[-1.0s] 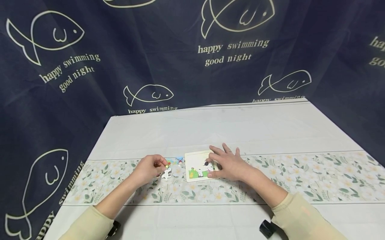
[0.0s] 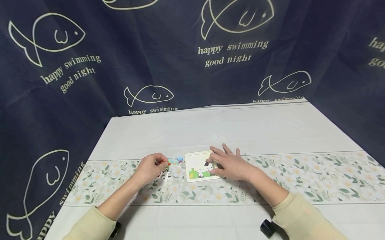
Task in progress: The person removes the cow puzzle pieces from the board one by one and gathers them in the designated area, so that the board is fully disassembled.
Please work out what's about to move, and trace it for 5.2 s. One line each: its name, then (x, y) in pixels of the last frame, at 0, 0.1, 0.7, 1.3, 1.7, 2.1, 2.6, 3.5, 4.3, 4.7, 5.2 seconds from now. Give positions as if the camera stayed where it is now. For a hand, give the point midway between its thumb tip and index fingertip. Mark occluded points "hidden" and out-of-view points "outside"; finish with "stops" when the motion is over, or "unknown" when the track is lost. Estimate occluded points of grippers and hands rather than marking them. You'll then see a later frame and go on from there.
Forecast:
white puzzle piece with black spot: (208, 165) (208, 165) (208, 165) (208, 165) (208, 165) (208, 164) (208, 164) (199, 160) (184, 165) (179, 172) (178, 174)
left hand: (171, 165) (172, 165) (190, 163) (210, 162) (211, 165) (210, 167) (211, 163) (200, 158) (185, 164) (181, 169) (180, 171)

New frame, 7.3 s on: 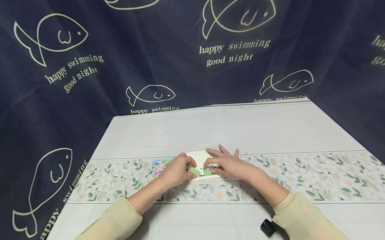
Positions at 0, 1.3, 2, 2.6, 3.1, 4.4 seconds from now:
yellow-green corner puzzle piece: (194, 172) (190, 171) (175, 175) (161, 183) (153, 186) hidden
left hand: (200, 173) (193, 166) (178, 171) (165, 178) (157, 180) (187, 173)

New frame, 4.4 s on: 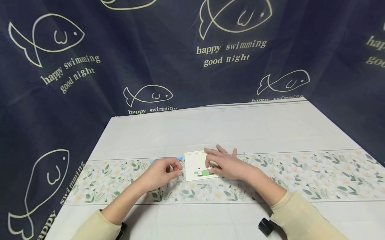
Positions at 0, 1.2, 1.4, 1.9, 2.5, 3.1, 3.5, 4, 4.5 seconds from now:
green puzzle piece with cow legs: (203, 173) (203, 173) (203, 172) (203, 173) (202, 171) (192, 168) (184, 170) (173, 178) (167, 185)
left hand: (185, 173) (203, 174) (203, 174) (203, 174) (200, 169) (192, 167) (182, 169) (171, 177) (166, 183)

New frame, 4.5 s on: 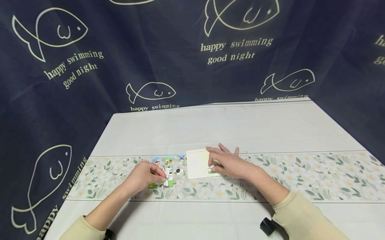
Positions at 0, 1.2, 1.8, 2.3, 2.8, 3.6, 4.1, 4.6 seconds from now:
green and white corner puzzle piece: (212, 170) (212, 170) (212, 170) (212, 170) (213, 170) (211, 168) (206, 164) (195, 169)
left hand: (168, 181) (190, 171) (207, 167) (213, 168) (215, 170) (215, 166) (208, 162) (197, 166)

